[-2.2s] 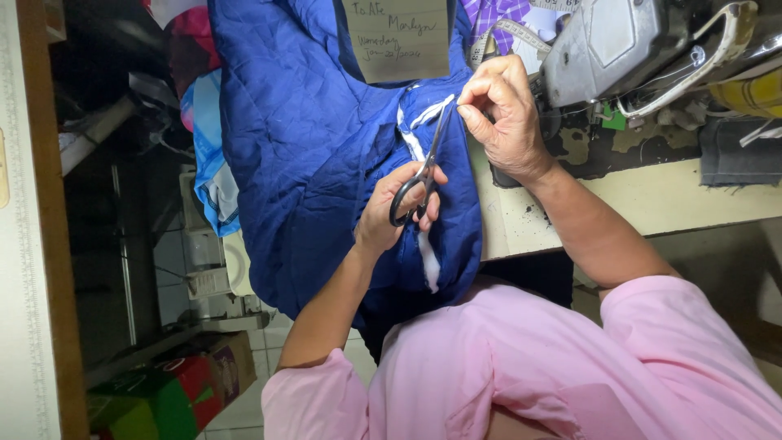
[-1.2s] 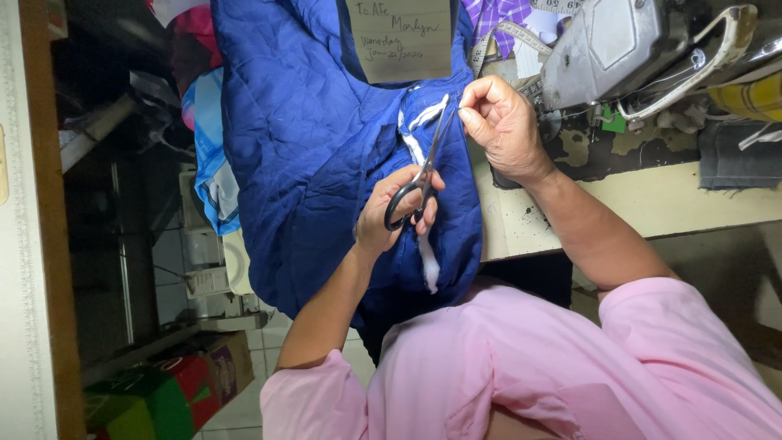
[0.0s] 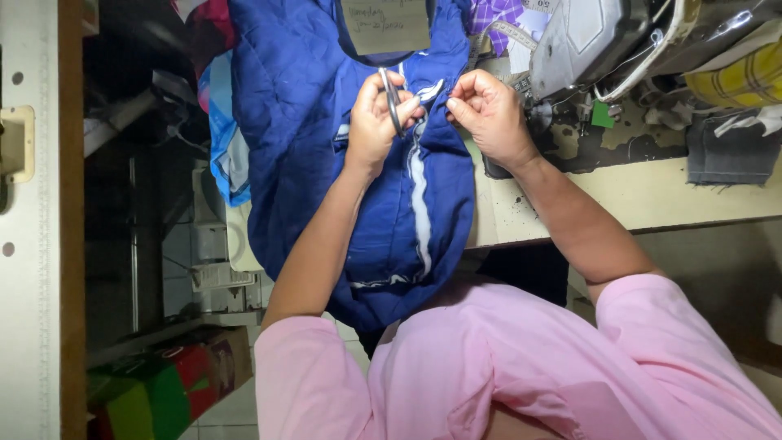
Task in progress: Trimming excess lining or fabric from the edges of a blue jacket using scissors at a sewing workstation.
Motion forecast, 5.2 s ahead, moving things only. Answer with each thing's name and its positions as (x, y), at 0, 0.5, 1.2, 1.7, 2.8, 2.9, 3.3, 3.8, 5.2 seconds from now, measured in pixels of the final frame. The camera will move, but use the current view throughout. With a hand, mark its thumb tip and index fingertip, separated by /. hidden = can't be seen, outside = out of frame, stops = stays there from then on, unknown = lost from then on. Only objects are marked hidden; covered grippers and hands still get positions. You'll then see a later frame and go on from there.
black-handled scissors: (391, 98) (390, 99) (359, 74) (381, 145) (406, 172) (405, 173) (404, 173) (404, 172) (396, 179)
blue quilted jacket: (353, 156) (349, 153) (344, 154) (339, 162) stops
left hand: (416, 102)/(401, 83) (425, 107)/(398, 85) (403, 97)/(378, 83) (402, 160)/(397, 148) (414, 184)/(427, 183) (412, 184)/(426, 184) (413, 186)/(423, 186) (410, 190)/(422, 184) (407, 201)/(409, 192)
right hand: (449, 99)/(453, 99) (434, 92)/(438, 95) (416, 94)/(405, 89) (409, 106)/(402, 92) (408, 112)/(397, 103) (407, 113)/(396, 104) (409, 113)/(396, 106) (409, 111)/(397, 104) (412, 120)/(410, 119)

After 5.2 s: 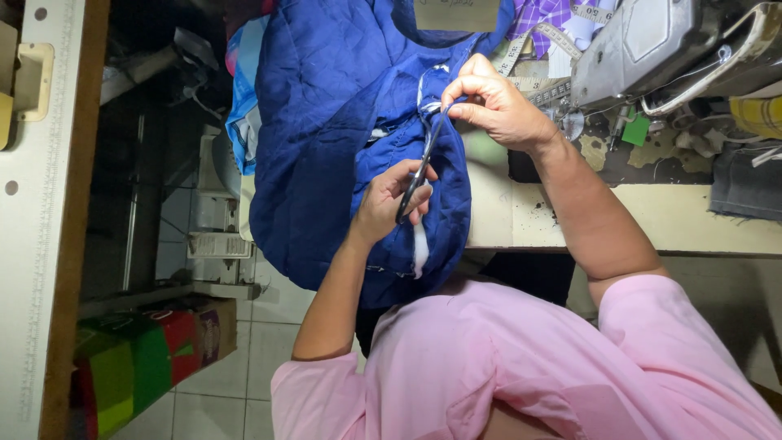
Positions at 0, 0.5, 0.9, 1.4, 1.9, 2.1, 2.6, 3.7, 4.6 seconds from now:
black-handled scissors: (423, 166) (427, 167) (430, 168) (430, 163) (431, 162) (438, 161) (443, 158) stops
left hand: (431, 189)/(433, 182) (441, 194)/(428, 172) (440, 197)/(432, 171) (436, 189)/(438, 177) (440, 189)/(442, 174) (450, 193)/(445, 172) (459, 189)/(446, 163) (460, 187)/(446, 159) (462, 187)/(452, 167)
right hand: (446, 109)/(443, 108) (448, 111)/(446, 111) (453, 113)/(448, 115) (453, 111)/(450, 114) (455, 107)/(449, 108) (456, 106)/(450, 108) (459, 102)/(453, 105) (464, 106)/(459, 106) (464, 107)/(458, 107)

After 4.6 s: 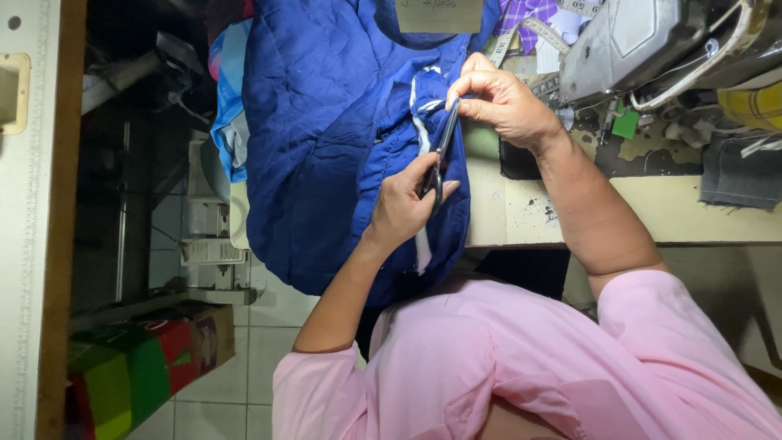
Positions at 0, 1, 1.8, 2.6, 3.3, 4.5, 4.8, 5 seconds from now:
left hand: (454, 186)/(443, 166) (440, 176)/(449, 168) (452, 185)/(437, 163) (440, 188)/(448, 174) (456, 195)/(445, 170) (449, 197)/(447, 181) stops

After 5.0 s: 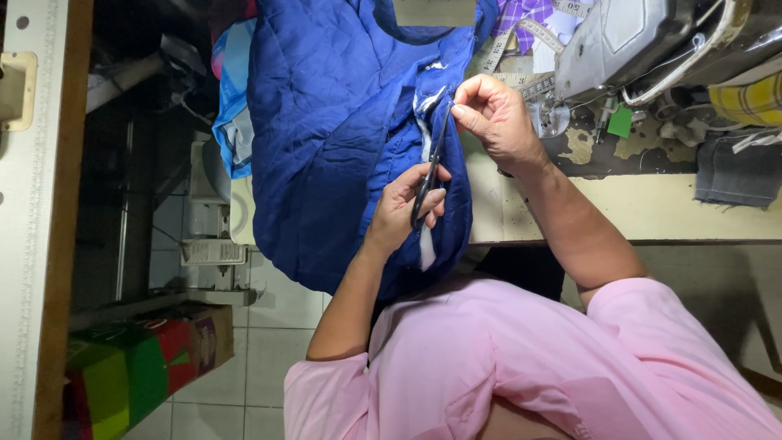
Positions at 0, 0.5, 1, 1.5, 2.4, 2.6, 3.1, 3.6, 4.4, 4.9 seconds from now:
black-handled scissors: (431, 165) (434, 164) (433, 159) (435, 163) (433, 167) (433, 170) (404, 123) (402, 102) (405, 75) (408, 82)
left hand: (443, 192)/(446, 178) (445, 191)/(438, 167) (446, 186)/(440, 165) (446, 194)/(443, 177) (435, 194)/(437, 171) (440, 205)/(440, 188) (439, 128)/(412, 113) (442, 123)/(417, 105) (443, 98)/(416, 78) (442, 103)/(420, 85)

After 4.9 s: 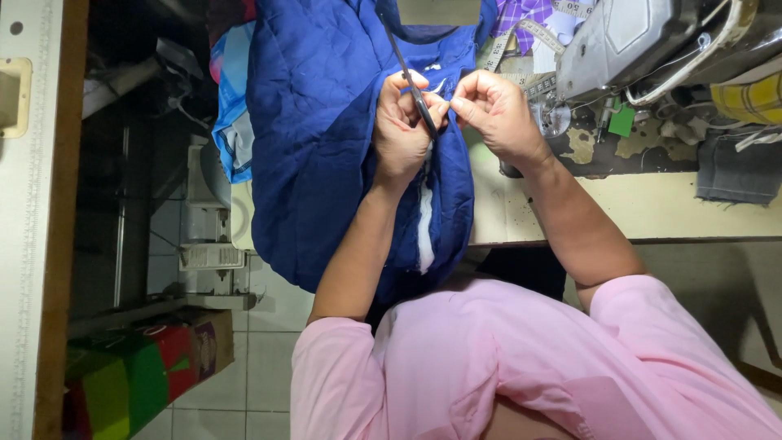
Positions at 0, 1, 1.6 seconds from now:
black-handled scissors: (412, 86) (429, 171) (419, 172)
left hand: (445, 106)/(423, 88) (450, 202)/(439, 185) (426, 191)/(436, 187)
right hand: (451, 100)/(456, 103) (433, 102)/(439, 108) (433, 102)/(439, 109)

